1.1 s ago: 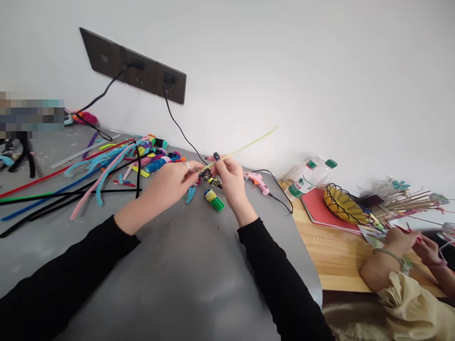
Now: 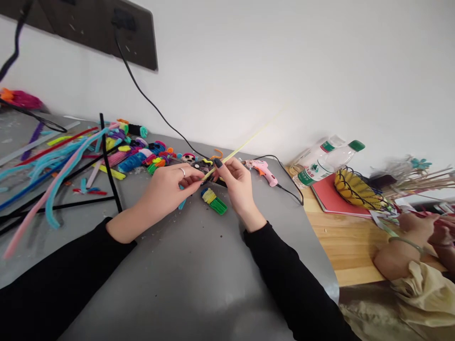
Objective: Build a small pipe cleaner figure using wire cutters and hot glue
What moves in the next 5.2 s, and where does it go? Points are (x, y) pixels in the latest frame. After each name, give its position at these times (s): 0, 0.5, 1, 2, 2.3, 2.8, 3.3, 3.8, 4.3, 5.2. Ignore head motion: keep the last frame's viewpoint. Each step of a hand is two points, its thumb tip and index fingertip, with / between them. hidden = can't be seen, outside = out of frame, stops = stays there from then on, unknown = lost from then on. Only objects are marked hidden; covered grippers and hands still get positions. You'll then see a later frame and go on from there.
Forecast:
pale yellow pipe cleaner: (240, 148) (239, 143) (236, 134) (243, 151) (244, 145) (296, 143) (257, 163) (264, 152) (266, 154) (276, 137)
left hand: (203, 179)/(204, 182) (207, 180)/(205, 182) (204, 177)/(203, 180) (207, 174)/(199, 173) (209, 184)/(202, 183) (206, 172)/(198, 170) (205, 170)/(196, 169) (207, 166)/(199, 172) (206, 172)/(200, 180) (210, 175)/(203, 190)
right hand: (215, 159)/(218, 171) (215, 161)/(217, 174) (212, 167)/(219, 179) (217, 160)/(219, 175) (214, 163)/(217, 177) (216, 163)/(211, 169) (217, 160)/(211, 167) (224, 156)/(219, 169) (219, 160)/(213, 170) (225, 158)/(218, 168)

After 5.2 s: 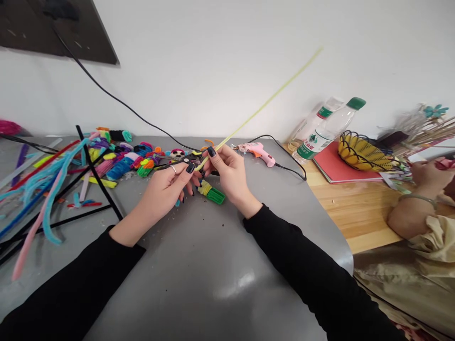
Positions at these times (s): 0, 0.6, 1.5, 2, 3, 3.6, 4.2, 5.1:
pale yellow pipe cleaner: (259, 110) (257, 113) (252, 118) (249, 98) (262, 120) (250, 115) (263, 114) (249, 124)
left hand: (198, 166)/(196, 182) (193, 171)/(189, 173) (198, 165)/(195, 178) (201, 179)/(195, 189) (193, 163)/(187, 175) (191, 164)/(191, 177) (194, 164)/(191, 179) (192, 162)/(189, 174)
right hand: (208, 145)/(205, 157) (203, 147)/(204, 160) (209, 144)/(209, 158) (199, 150)/(204, 164) (198, 150)/(199, 160) (202, 147)/(203, 160) (199, 151)/(198, 161) (200, 152)/(200, 160)

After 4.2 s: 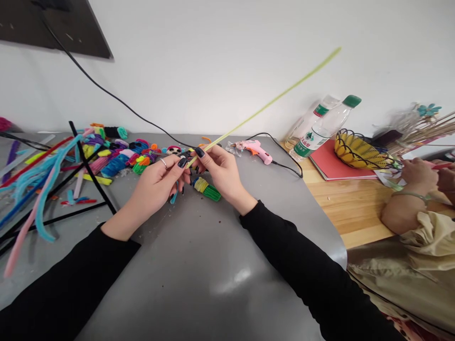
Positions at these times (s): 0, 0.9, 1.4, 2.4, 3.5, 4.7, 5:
pale yellow pipe cleaner: (259, 111) (246, 121) (243, 100) (252, 159) (262, 142) (244, 135) (228, 145)
left hand: (191, 161)/(188, 176) (188, 159)/(186, 172) (194, 175)/(187, 186) (185, 153)/(179, 164) (190, 157)/(185, 166) (189, 158)/(186, 170) (188, 159)/(182, 173)
right hand: (195, 148)/(195, 158) (196, 149)/(197, 157) (188, 153)/(198, 166) (190, 151)/(186, 158) (191, 152)/(187, 160) (189, 153)/(192, 159) (188, 154)/(191, 160)

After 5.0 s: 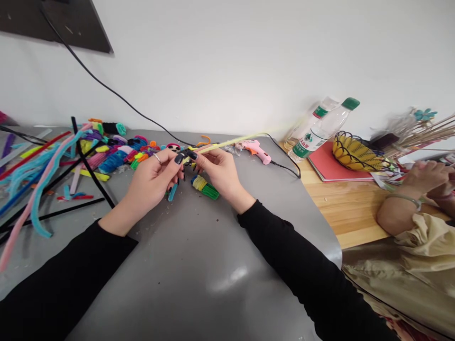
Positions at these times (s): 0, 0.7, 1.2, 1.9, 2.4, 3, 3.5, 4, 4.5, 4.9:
pale yellow pipe cleaner: (227, 143) (242, 139) (238, 157) (235, 146) (239, 149) (218, 141) (229, 151) (205, 136) (231, 149) (225, 147)
left hand: (187, 156)/(181, 169) (192, 156)/(186, 165) (184, 154)/(180, 168) (180, 150)/(174, 161) (183, 153)/(179, 165) (188, 155)/(183, 166) (184, 150)/(176, 160) (193, 172)/(185, 182) (183, 148)/(175, 158) (185, 151)/(177, 166)

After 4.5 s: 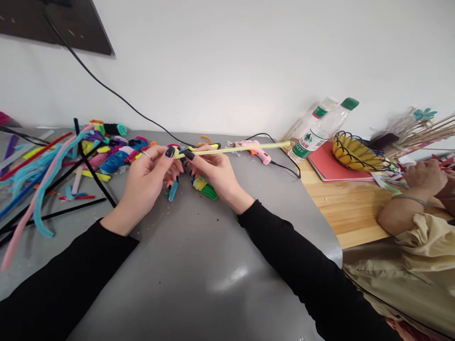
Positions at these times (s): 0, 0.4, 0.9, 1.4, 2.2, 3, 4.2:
pale yellow pipe cleaner: (231, 150) (225, 147) (203, 122) (226, 143) (211, 139) (225, 141) (212, 124)
left hand: (183, 148)/(176, 159) (186, 152)/(178, 167) (195, 162)/(184, 175) (186, 151)/(180, 162) (195, 169)/(183, 182) (189, 157)/(185, 165) (196, 167)/(184, 175)
right hand: (184, 153)/(189, 158) (186, 148)/(190, 158) (186, 152)/(196, 160) (185, 153)/(188, 157) (183, 157)/(194, 163) (188, 151)/(192, 157) (184, 154)/(197, 162)

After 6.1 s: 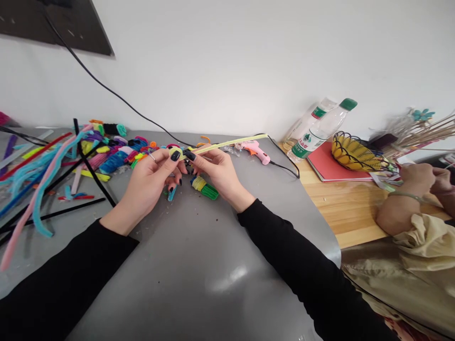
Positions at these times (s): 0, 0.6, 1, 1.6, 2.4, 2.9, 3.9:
pale yellow pipe cleaner: (220, 144) (207, 134) (213, 148) (211, 146) (208, 144) (213, 145) (195, 149)
left hand: (186, 155)/(181, 163) (194, 166)/(179, 177) (180, 151)/(173, 159) (184, 153)/(175, 158) (189, 158)/(180, 164) (183, 152)/(177, 159) (194, 166)/(181, 172)
right hand: (185, 155)/(188, 156) (185, 153)/(195, 159) (185, 153)/(189, 157) (186, 150)/(189, 155) (191, 148)/(197, 157) (184, 155)/(187, 157) (187, 154)/(193, 159)

